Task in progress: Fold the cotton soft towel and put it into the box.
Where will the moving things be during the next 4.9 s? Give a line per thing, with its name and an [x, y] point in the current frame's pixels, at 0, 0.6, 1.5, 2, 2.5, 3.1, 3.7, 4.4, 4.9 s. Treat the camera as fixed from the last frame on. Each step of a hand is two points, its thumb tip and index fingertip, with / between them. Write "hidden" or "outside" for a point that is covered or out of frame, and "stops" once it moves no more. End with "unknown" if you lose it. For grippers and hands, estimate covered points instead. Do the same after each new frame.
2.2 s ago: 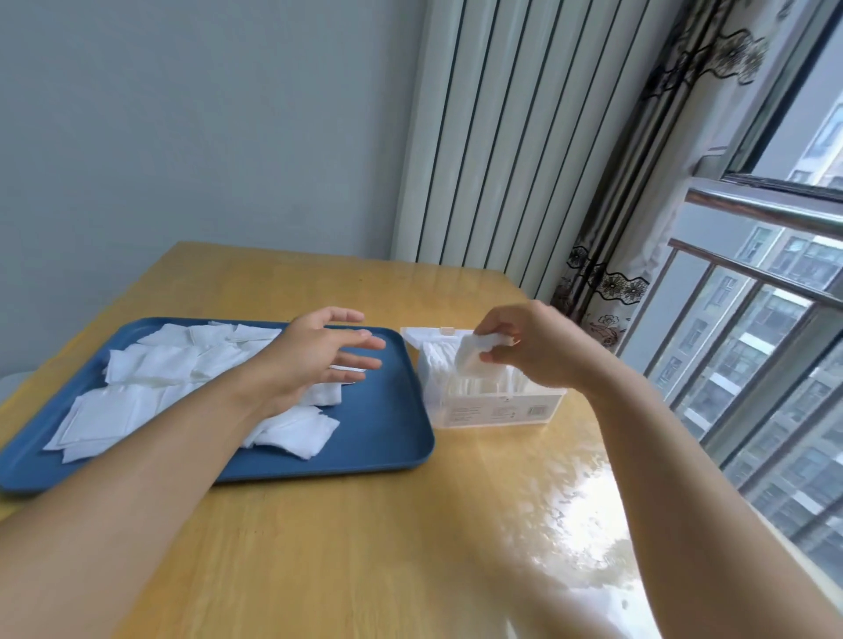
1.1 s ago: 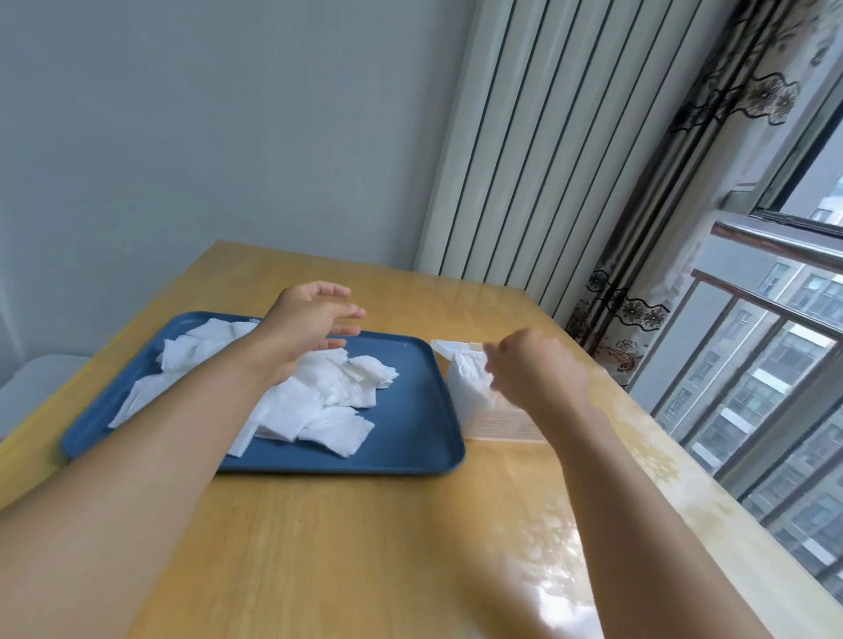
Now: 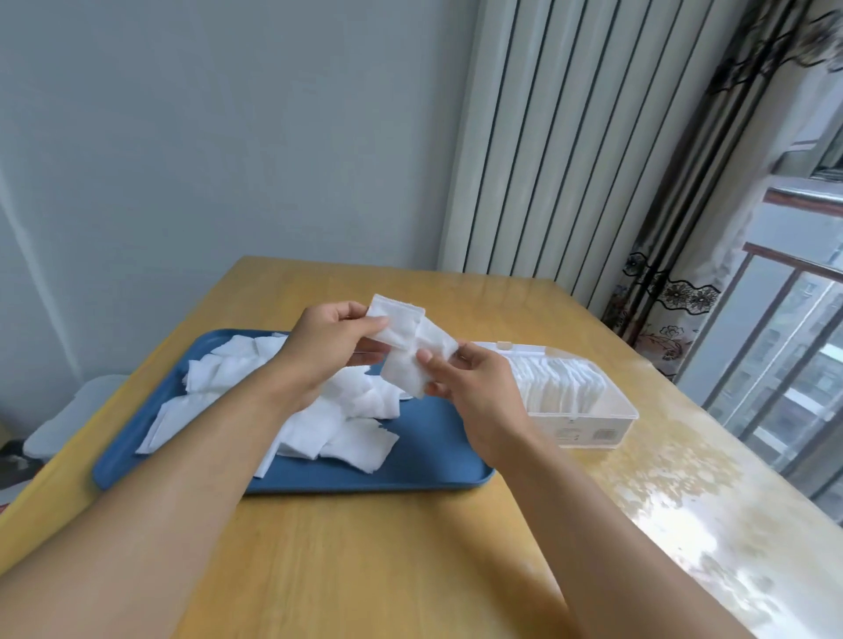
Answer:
stack of white cotton pads: [411, 345] [422, 354] [417, 344] [424, 342] [425, 347] [400, 338] [289, 331] [315, 320] [338, 317]
left hand: [385, 321]/[385, 329] [397, 341]/[418, 340] [391, 314]/[403, 317] [402, 318]/[420, 323] [413, 320]/[421, 336] [419, 317]/[427, 331] [289, 315]/[295, 315] [317, 309]/[328, 301] [343, 302]/[354, 301]
right hand: [418, 353]/[422, 354] [429, 339]/[442, 336] [425, 350]/[440, 341] [428, 343]/[434, 348] [427, 340]/[434, 353] [408, 343]/[416, 367] [317, 392]/[352, 352] [398, 356]/[416, 343] [439, 318]/[451, 304]

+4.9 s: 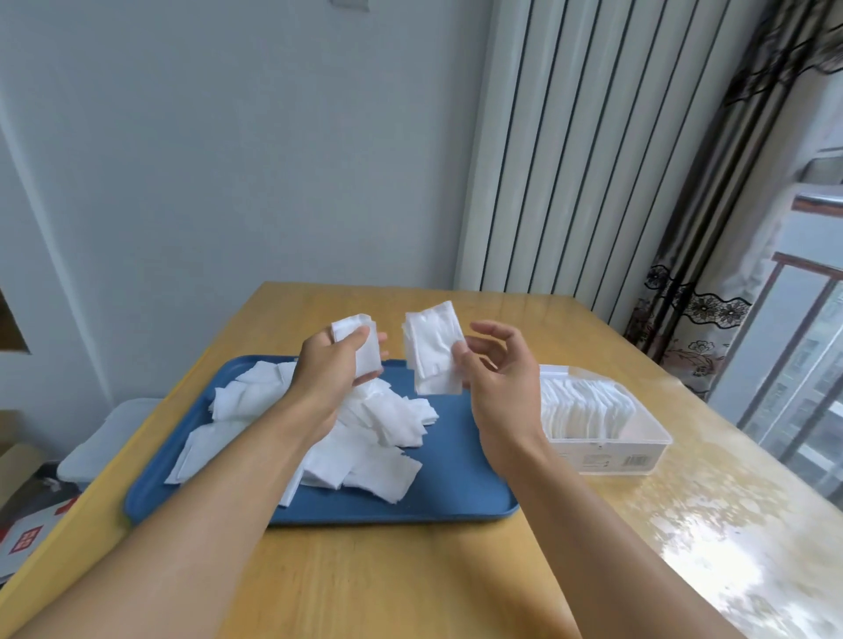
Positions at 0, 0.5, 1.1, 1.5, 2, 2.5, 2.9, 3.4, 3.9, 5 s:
stack of white cotton pads: [358, 344] [413, 366] [417, 364] [414, 364] [421, 364] [420, 366] [409, 365] [410, 359] [416, 368] [421, 373]
left hand: [363, 329]/[373, 327] [426, 358]/[428, 350] [425, 371]/[425, 357] [420, 366]/[423, 355] [437, 404]/[442, 370] [425, 387]/[425, 364] [411, 375]/[416, 355] [419, 346]/[420, 340] [411, 367]/[419, 359] [407, 319]/[459, 368]
right hand: [459, 342]/[471, 328] [433, 362]/[443, 357] [460, 351]/[461, 360] [448, 359]/[455, 349] [435, 373]/[443, 363] [451, 358]/[457, 364] [435, 372]/[440, 365] [431, 367]/[445, 374] [436, 369]/[450, 357] [420, 383]/[425, 376]

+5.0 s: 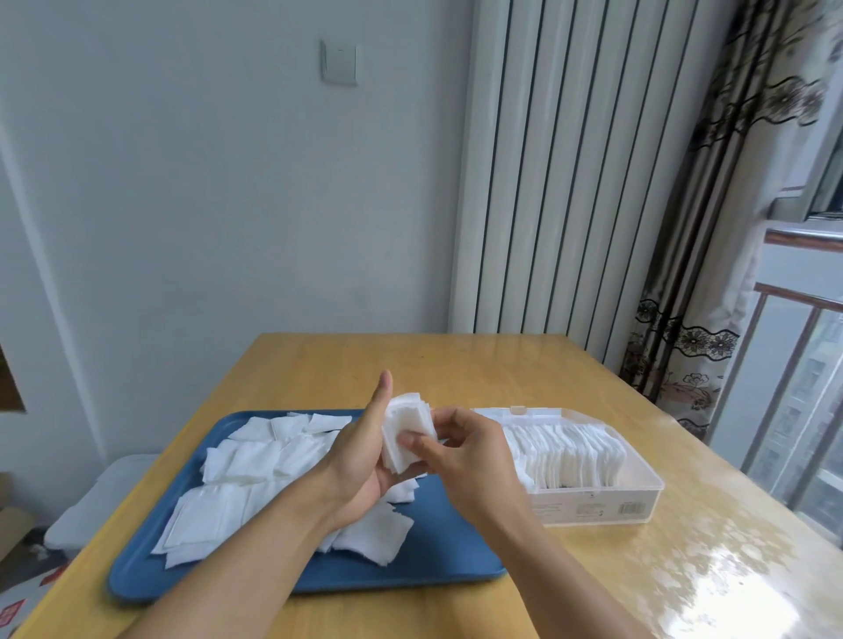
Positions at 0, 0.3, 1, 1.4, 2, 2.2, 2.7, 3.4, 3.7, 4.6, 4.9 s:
stack of white cotton pads: [407, 427] [408, 436] [414, 410] [457, 399] hidden hidden hidden hidden hidden hidden hidden
stack of white cotton pads: hidden hidden hidden hidden hidden hidden hidden [384, 465] [395, 433] [408, 418] [415, 428]
left hand: [391, 374]/[446, 419] [399, 374]/[454, 420] [399, 404]/[413, 407] [408, 412]/[424, 417] [419, 419]/[425, 414] [416, 414]/[421, 411] [408, 410]/[414, 409] [330, 408]/[337, 405] [371, 401]/[371, 402] [368, 412]/[378, 415] [392, 412]/[413, 417]
right hand: [406, 437]/[411, 430] [406, 436]/[429, 417] [442, 417]/[446, 381] [464, 411]/[465, 397] [544, 464]/[563, 471] [538, 442]/[555, 468] [521, 468]/[555, 488] [391, 479]/[387, 483] [424, 432]/[415, 435] [444, 416]/[434, 419] [435, 425]/[429, 423]

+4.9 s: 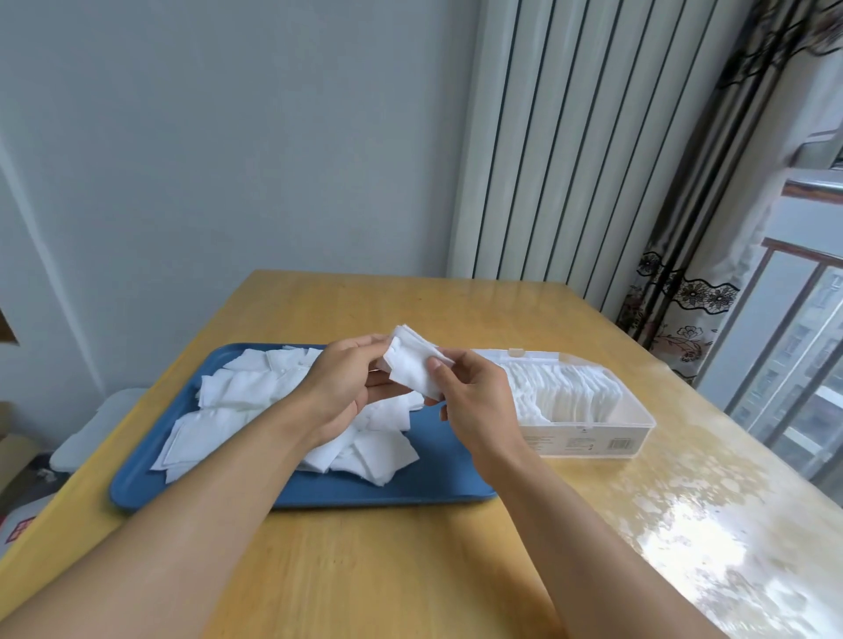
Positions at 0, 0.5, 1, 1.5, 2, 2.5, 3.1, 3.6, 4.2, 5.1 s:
stack of white cotton pads: [414, 361] [408, 356] [414, 361] [407, 368] [332, 342] [348, 353] [370, 347] [396, 366] [403, 375] [413, 376]
left hand: [390, 345]/[411, 350] [374, 338]/[390, 345] [401, 332]/[425, 353] [402, 360]/[418, 361] [351, 329]/[343, 324] [355, 353]/[365, 353] [374, 341]/[371, 339] [392, 357]/[398, 355] [399, 362]/[414, 367] [405, 360]/[427, 368]
right hand: [434, 359]/[427, 357] [438, 354]/[447, 367] [432, 350]/[437, 360] [423, 351]/[432, 375] [359, 466]/[370, 430] [414, 408]/[402, 407] [439, 361]/[426, 362] [423, 368]/[422, 361] [424, 380]/[436, 376] [429, 378]/[437, 355]

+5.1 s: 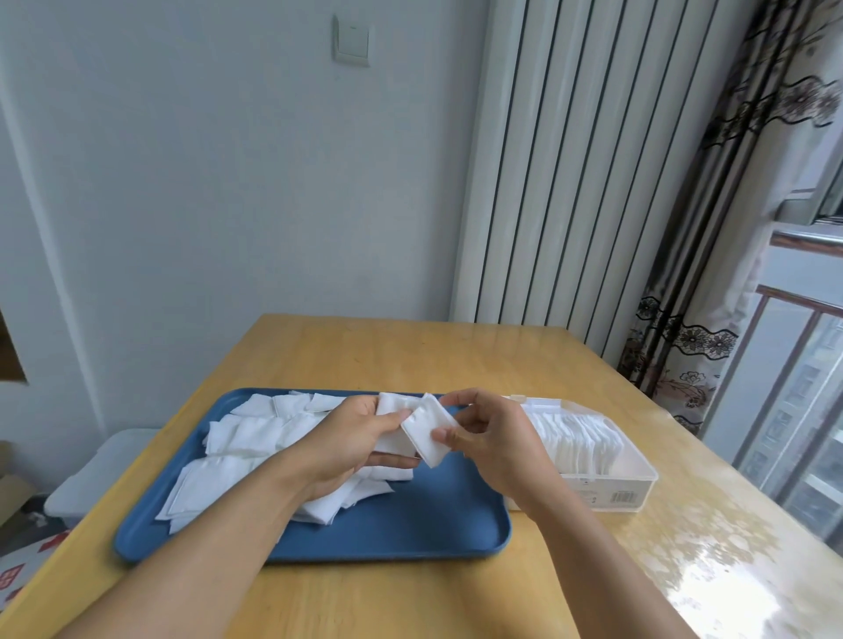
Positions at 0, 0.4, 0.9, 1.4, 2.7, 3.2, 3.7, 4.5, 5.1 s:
stack of white cotton pads: [416, 426] [414, 431] [426, 428] [472, 386] [424, 413] [426, 420] [426, 424] [550, 387] hidden
left hand: [409, 410]/[430, 417] [420, 439]/[424, 431] [413, 415]/[425, 405] [438, 450]/[435, 422] [405, 408]/[428, 411] [409, 415]/[440, 421] [424, 431]/[442, 419] [446, 415]/[454, 396] [535, 527]/[535, 432]
right hand: [432, 428]/[440, 404] [423, 435]/[438, 429] [429, 419]/[431, 418] [479, 378]/[483, 378] [434, 406]/[439, 408] [434, 399]/[430, 405] [436, 401]/[433, 407] [558, 389]/[553, 376] [553, 445]/[561, 455]

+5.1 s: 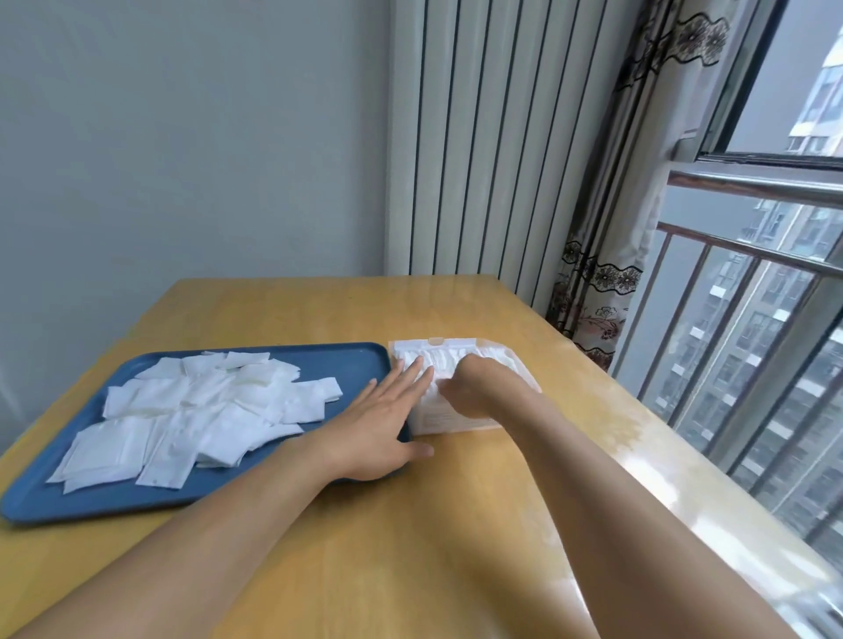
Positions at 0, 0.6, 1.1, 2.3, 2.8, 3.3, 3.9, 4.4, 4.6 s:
stack of white cotton pads: hidden hidden [262, 381] [301, 363] [305, 362] [280, 343] [310, 365] [306, 366] [313, 374]
left hand: [434, 446]/[435, 364] [361, 358]/[353, 305] [247, 390]/[251, 356] [297, 357]/[301, 353] [300, 370]/[311, 365] [266, 332]/[271, 327] [300, 341]/[323, 353] [304, 360]/[314, 360] [304, 347]/[327, 361]
right hand: [454, 375]/[464, 384] [461, 314]/[456, 334] [282, 405]/[263, 358] [312, 370]/[317, 366] [326, 357]/[311, 330] [321, 350]/[302, 345] [322, 350]/[325, 332] [329, 345]/[328, 346] [328, 349]/[327, 351]

